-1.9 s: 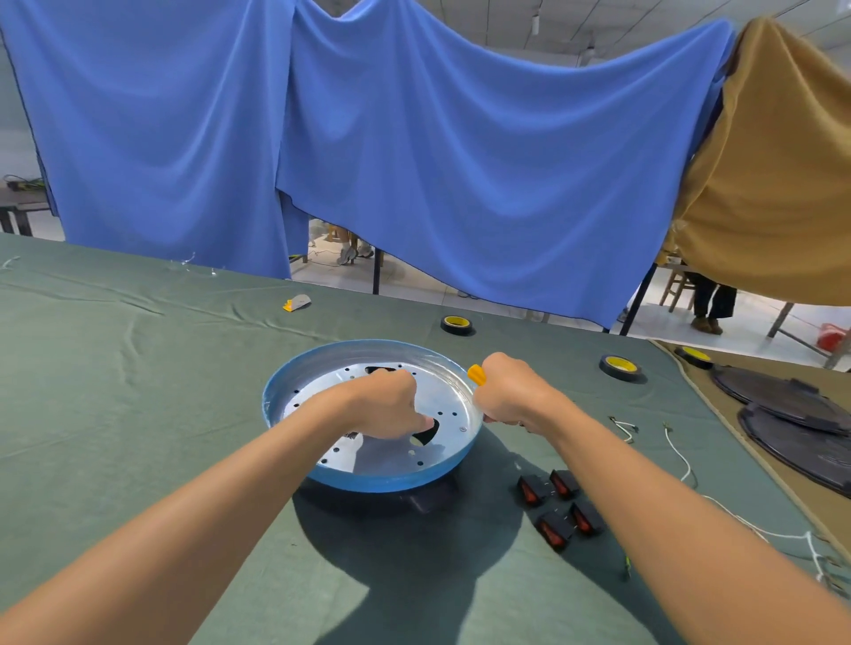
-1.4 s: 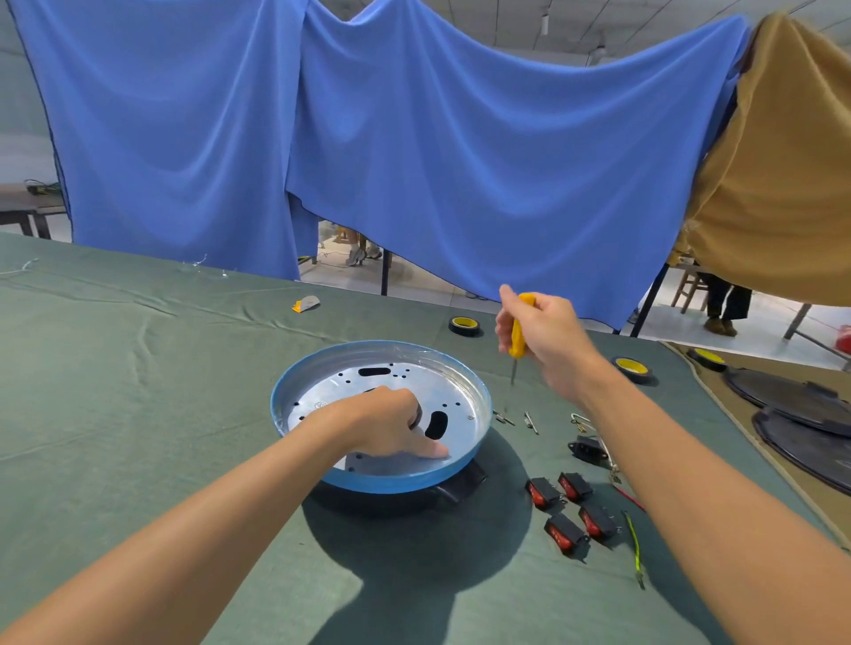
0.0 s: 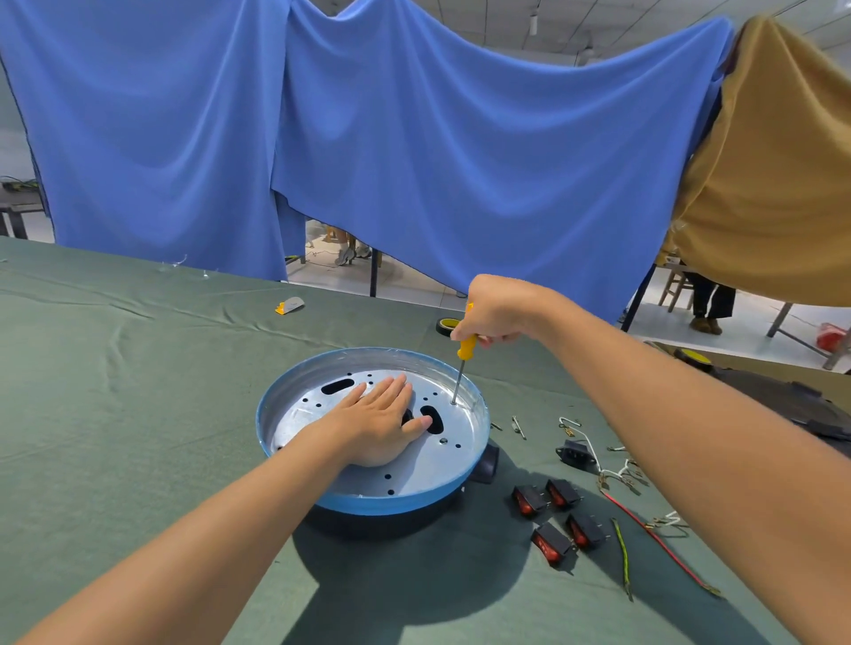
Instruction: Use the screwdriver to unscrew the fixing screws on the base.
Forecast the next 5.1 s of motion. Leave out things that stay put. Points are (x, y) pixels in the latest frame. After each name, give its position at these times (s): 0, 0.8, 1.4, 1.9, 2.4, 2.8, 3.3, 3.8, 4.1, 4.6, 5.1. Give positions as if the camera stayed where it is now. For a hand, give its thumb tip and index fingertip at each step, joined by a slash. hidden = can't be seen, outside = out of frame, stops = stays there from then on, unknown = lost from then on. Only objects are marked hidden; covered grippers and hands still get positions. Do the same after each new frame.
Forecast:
left hand: (426, 417)/(411, 378) (424, 417)/(411, 380) (424, 417)/(411, 380) (424, 416)/(412, 384) (425, 417)/(412, 385) (427, 416)/(413, 384) (443, 412)/(450, 407) (442, 420)/(452, 404) (441, 416)/(452, 405) stops
right hand: (455, 333)/(479, 340) (451, 328)/(488, 347) (438, 334)/(485, 346) (447, 350)/(465, 350) (466, 355)/(457, 355) (446, 355)/(469, 354) (449, 353)/(473, 349) (470, 355)/(485, 354) (452, 338)/(451, 351) (456, 343)/(478, 353) (481, 358)/(487, 354)

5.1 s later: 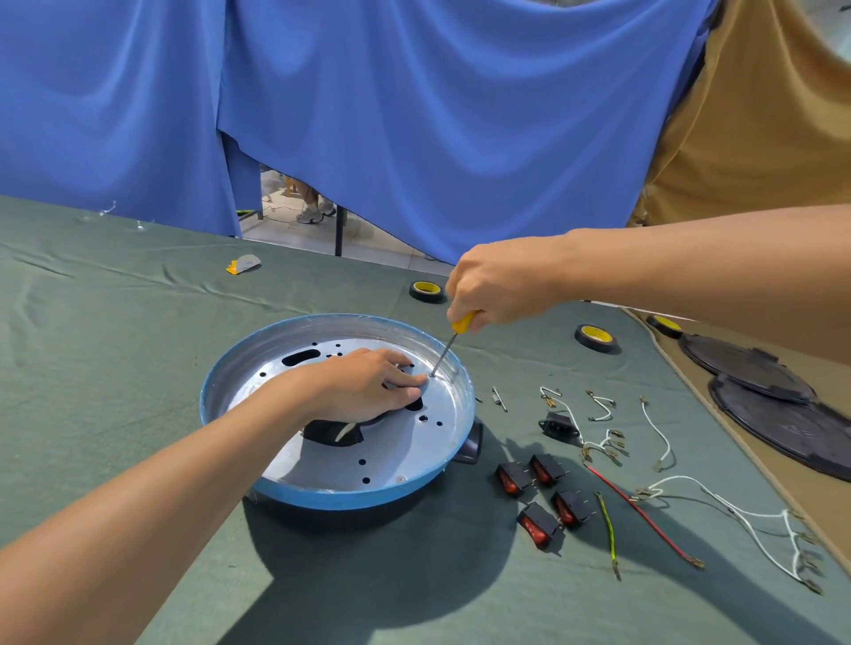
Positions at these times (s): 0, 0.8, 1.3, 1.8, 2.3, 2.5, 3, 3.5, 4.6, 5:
yellow-handled screwdriver: (460, 326) (445, 324) (447, 323) (445, 322) (435, 323) (444, 324) (450, 324) stops
left hand: (422, 387)/(431, 381) (422, 385)/(431, 379) (427, 380)/(420, 396) (428, 383)/(425, 396) (432, 376)/(401, 399) stops
right hand: (466, 327)/(472, 323) (450, 327)/(442, 322) (448, 325)/(455, 324) (443, 290)/(452, 312) (433, 331)/(441, 318) (415, 302)/(460, 314) (430, 306)/(475, 319) (431, 314)/(475, 326) (439, 316)/(471, 318) (417, 308)/(476, 318)

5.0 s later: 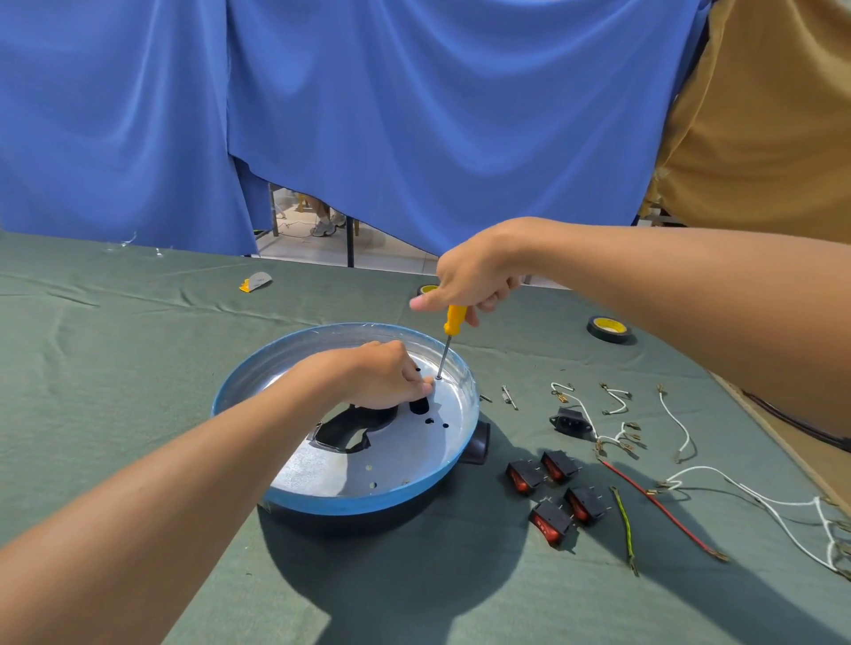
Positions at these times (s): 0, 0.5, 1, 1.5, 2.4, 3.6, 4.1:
right hand: (415, 312)/(475, 318) (417, 308)/(471, 313) (418, 299)/(467, 298) (430, 300)/(477, 305) (434, 303)/(466, 311) (432, 325)/(453, 316) (422, 308)/(455, 311)

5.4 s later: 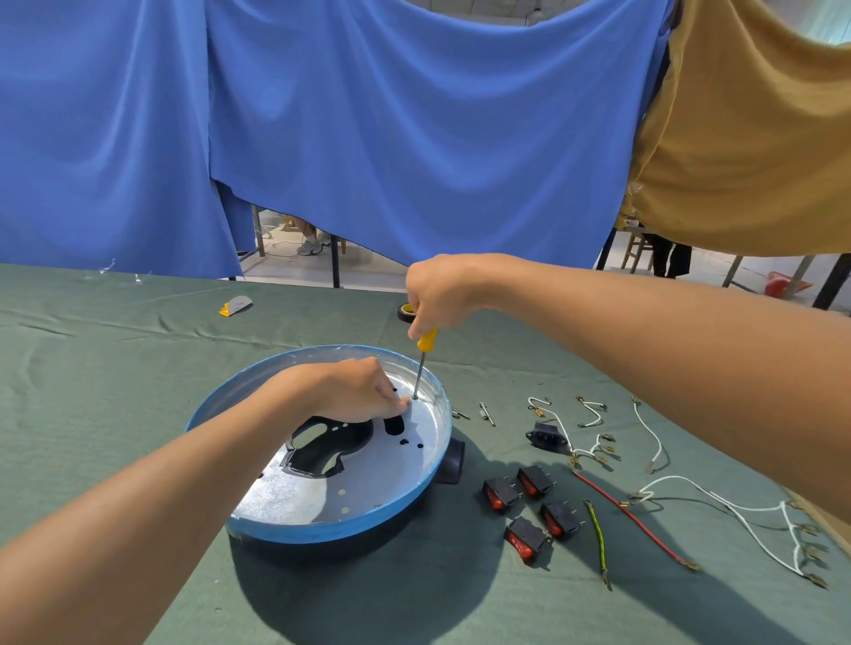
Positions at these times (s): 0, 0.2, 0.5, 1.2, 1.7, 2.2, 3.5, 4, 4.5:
right hand: (411, 333)/(435, 328) (401, 342)/(417, 333) (412, 332)/(439, 327) (412, 345)/(415, 337) (407, 344)/(413, 334) (406, 337)/(411, 334) (399, 317)/(437, 326) (405, 319)/(437, 324) (411, 326)/(438, 328)

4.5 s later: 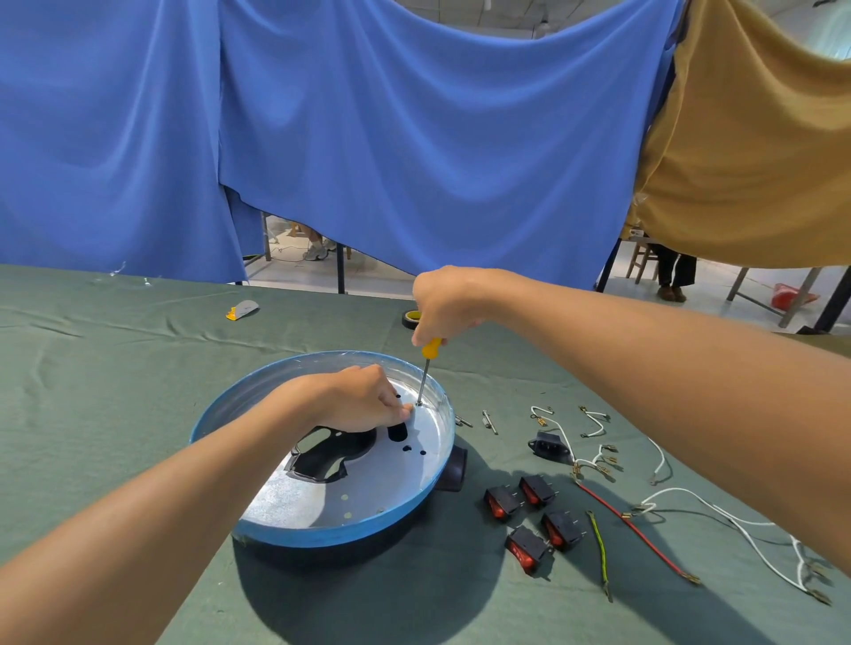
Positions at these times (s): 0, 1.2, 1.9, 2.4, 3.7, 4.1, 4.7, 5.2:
right hand: (416, 333)/(442, 336) (414, 343)/(414, 345) (404, 320)/(435, 331) (416, 334)/(438, 326) (393, 316)/(445, 339) (395, 344)/(426, 342) (387, 319)/(441, 333) (405, 326)/(443, 329)

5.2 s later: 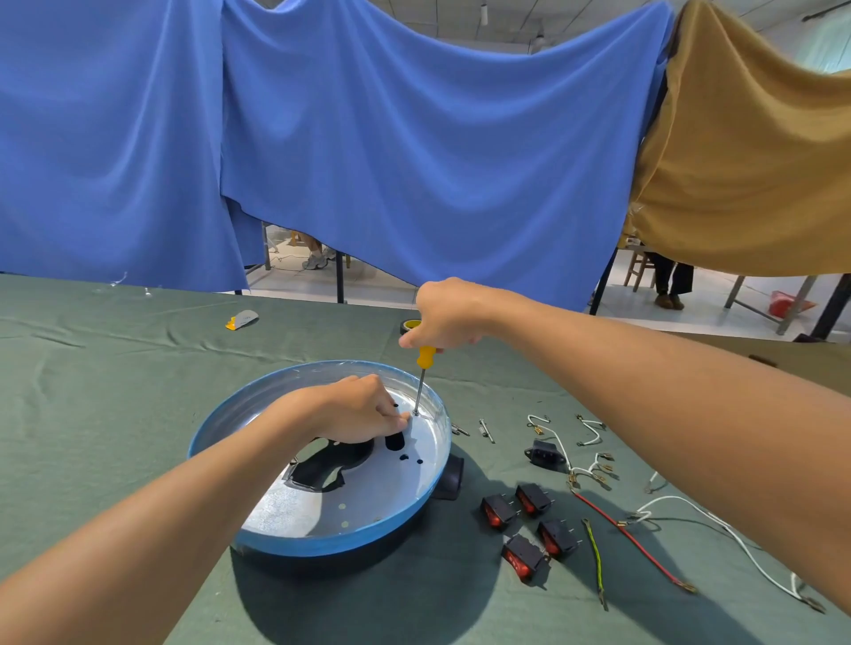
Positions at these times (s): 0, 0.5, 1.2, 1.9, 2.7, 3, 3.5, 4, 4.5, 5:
yellow-handled screwdriver: (425, 360) (428, 361) (429, 358) (472, 378) (447, 397) (448, 397) (448, 396) (444, 397) (518, 368) (491, 409)
long metal screw: (415, 414) (414, 413) (415, 413) (412, 412) hidden hidden (414, 407) (411, 406) (467, 384) hidden
left hand: (411, 412)/(371, 437) (412, 412)/(376, 437) (411, 411)/(370, 437) (414, 408)/(393, 439) (417, 397)/(408, 404) (419, 402)/(412, 399) (416, 398)/(415, 403) (412, 377)/(412, 380) (457, 361)/(461, 364) (416, 366)/(415, 375)
right hand: (402, 336)/(439, 339) (418, 346)/(432, 346) (408, 331)/(443, 332) (488, 370)/(481, 386) (451, 394)/(449, 391) (451, 394)/(448, 394) (449, 393)/(448, 392) (453, 392)/(451, 418) (466, 376)/(463, 384) (471, 446)/(478, 448)

